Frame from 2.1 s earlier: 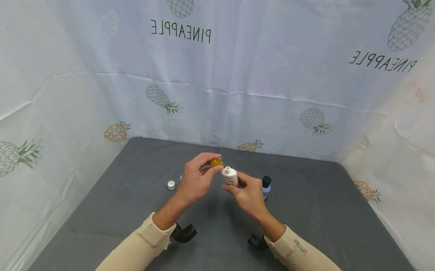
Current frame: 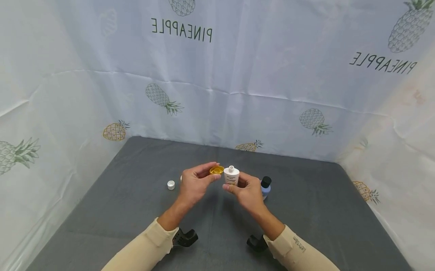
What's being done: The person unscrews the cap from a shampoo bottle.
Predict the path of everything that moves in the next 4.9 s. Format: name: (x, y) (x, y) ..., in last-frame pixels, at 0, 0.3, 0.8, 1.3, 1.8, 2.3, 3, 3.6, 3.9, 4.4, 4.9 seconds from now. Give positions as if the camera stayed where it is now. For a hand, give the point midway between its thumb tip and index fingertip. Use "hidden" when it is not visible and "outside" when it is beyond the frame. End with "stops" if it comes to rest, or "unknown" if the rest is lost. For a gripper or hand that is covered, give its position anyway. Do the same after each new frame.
yellow oval cap: (217, 170) (217, 173) (218, 177) (218, 182) (218, 185) (218, 186) (220, 191) stops
white oval bottle: (231, 178) (232, 177) (231, 176) (232, 177) (232, 179) (232, 180) (234, 183) (236, 187) (237, 187) stops
left hand: (219, 171) (219, 173) (219, 177) (220, 181) (221, 185) (222, 186) (222, 193) (223, 195) (223, 194) (229, 189) (233, 182)
right hand: (224, 181) (225, 179) (225, 178) (226, 179) (227, 180) (228, 182) (229, 185) (230, 188) (231, 188) (234, 183) (241, 181)

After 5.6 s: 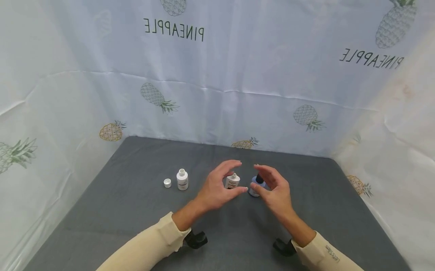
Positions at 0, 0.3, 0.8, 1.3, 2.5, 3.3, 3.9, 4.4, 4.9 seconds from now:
blue shampoo bottle: (256, 187) (256, 187) (256, 187) (260, 185) (267, 184) (272, 181) stops
black screw cap: (260, 178) (260, 178) (260, 178) (261, 177) (265, 176) (272, 170) (274, 167) (277, 170) (277, 166)
left hand: (245, 178) (257, 181) (269, 185) (268, 178) (270, 173) (279, 168) (283, 169) (286, 173) (286, 170)
right hand: (254, 177) (264, 175) (268, 179) (264, 182) (262, 185) (268, 180) stops

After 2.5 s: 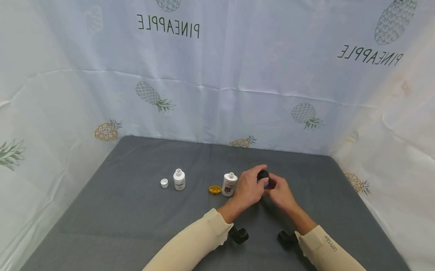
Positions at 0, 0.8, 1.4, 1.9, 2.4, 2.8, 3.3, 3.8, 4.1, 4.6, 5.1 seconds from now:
black screw cap: (263, 175) (270, 169) (272, 167) (275, 170) (274, 166) (275, 166) (274, 169) stops
left hand: (268, 173) (276, 167) (281, 169) (284, 173) (284, 170) (284, 168) (282, 174) (281, 175) (281, 177) (280, 175) (282, 171)

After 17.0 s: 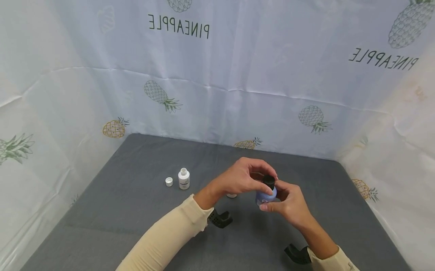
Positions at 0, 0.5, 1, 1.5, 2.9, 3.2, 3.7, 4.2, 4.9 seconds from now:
blue shampoo bottle: (266, 196) (266, 197) (264, 197) (263, 195) (259, 191) stops
black screw cap: (268, 181) (269, 182) (268, 182) (266, 181) (261, 176) stops
left hand: (275, 188) (277, 189) (274, 190) (272, 184) (268, 182) (268, 183) stops
right hand: (261, 198) (261, 195) (260, 198) (259, 197) (255, 195) stops

